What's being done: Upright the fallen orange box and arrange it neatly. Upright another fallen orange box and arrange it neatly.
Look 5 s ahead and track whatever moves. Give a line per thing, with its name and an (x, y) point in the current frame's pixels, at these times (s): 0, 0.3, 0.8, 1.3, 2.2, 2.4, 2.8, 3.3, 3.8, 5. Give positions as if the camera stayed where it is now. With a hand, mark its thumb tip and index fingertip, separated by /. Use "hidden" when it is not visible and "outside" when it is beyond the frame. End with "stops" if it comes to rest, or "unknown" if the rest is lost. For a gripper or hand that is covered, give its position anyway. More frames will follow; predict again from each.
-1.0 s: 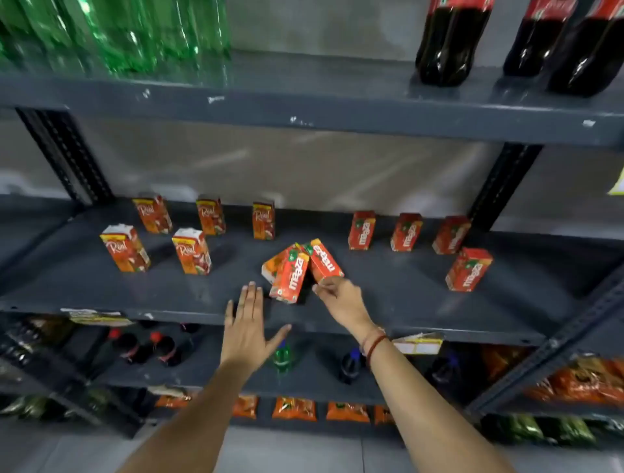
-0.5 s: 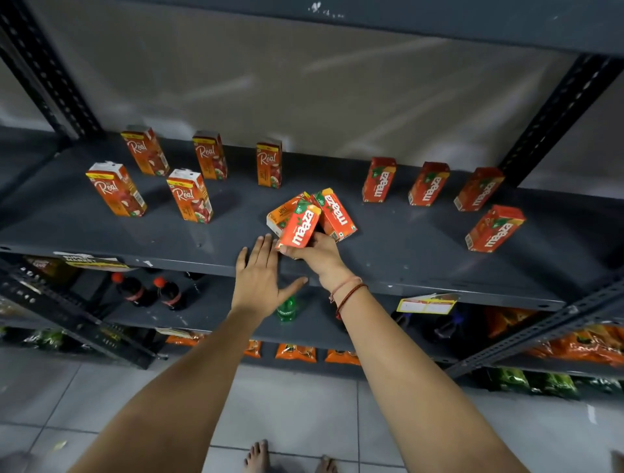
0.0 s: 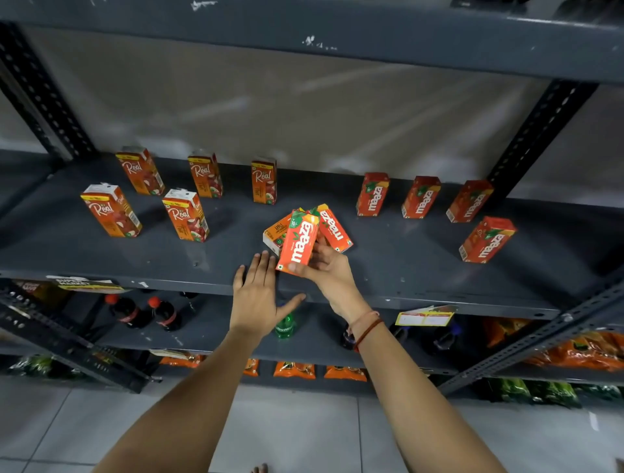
orange-red Maaza juice box: (298, 243) (306, 236) (314, 237) (407, 231) (427, 236) stops
orange-red Maaza juice box: (332, 228) (332, 228) (332, 228) (332, 228) (332, 228) (332, 228) (332, 228) (327, 234) (333, 240) (380, 231)
left hand: (302, 292)/(270, 261) (301, 293)/(270, 263) (302, 293)/(271, 265) (339, 292)/(317, 265) (339, 291)/(316, 271) (338, 290)/(315, 269) (332, 294)/(312, 266) (326, 295)/(309, 262) (326, 296)/(309, 260) (327, 294)/(312, 258)
right hand: (288, 268)/(298, 246) (297, 264)/(308, 241) (304, 264)/(316, 242) (397, 258)/(415, 234) (405, 249)/(433, 250) (408, 248)/(429, 249) (406, 250)/(428, 254) (319, 256)/(328, 246) (316, 266)/(335, 250) (365, 251)/(380, 234)

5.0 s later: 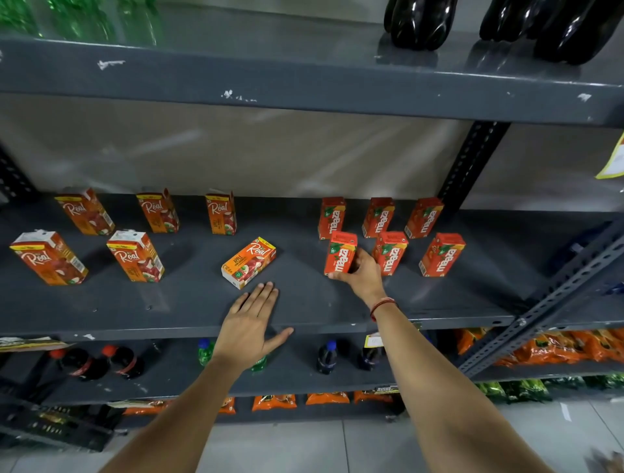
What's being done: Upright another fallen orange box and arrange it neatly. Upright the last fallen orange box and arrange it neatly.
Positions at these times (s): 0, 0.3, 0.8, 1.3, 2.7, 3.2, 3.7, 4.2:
orange Real juice box: (249, 261) (249, 261) (249, 261) (246, 260) (215, 264) (208, 254) stops
left hand: (291, 325)/(274, 287) (291, 324)/(272, 292) (291, 325)/(274, 286) (214, 311)/(192, 282) (211, 310)/(190, 289) (211, 311)/(189, 287) (213, 311)/(190, 286) (212, 309)/(196, 288)
right hand: (328, 275)/(342, 257) (316, 272)/(345, 261) (320, 272)/(346, 263) (230, 258)/(251, 266) (206, 290)/(231, 263) (203, 278)/(223, 252) (209, 282)/(221, 257) (220, 286)/(233, 255)

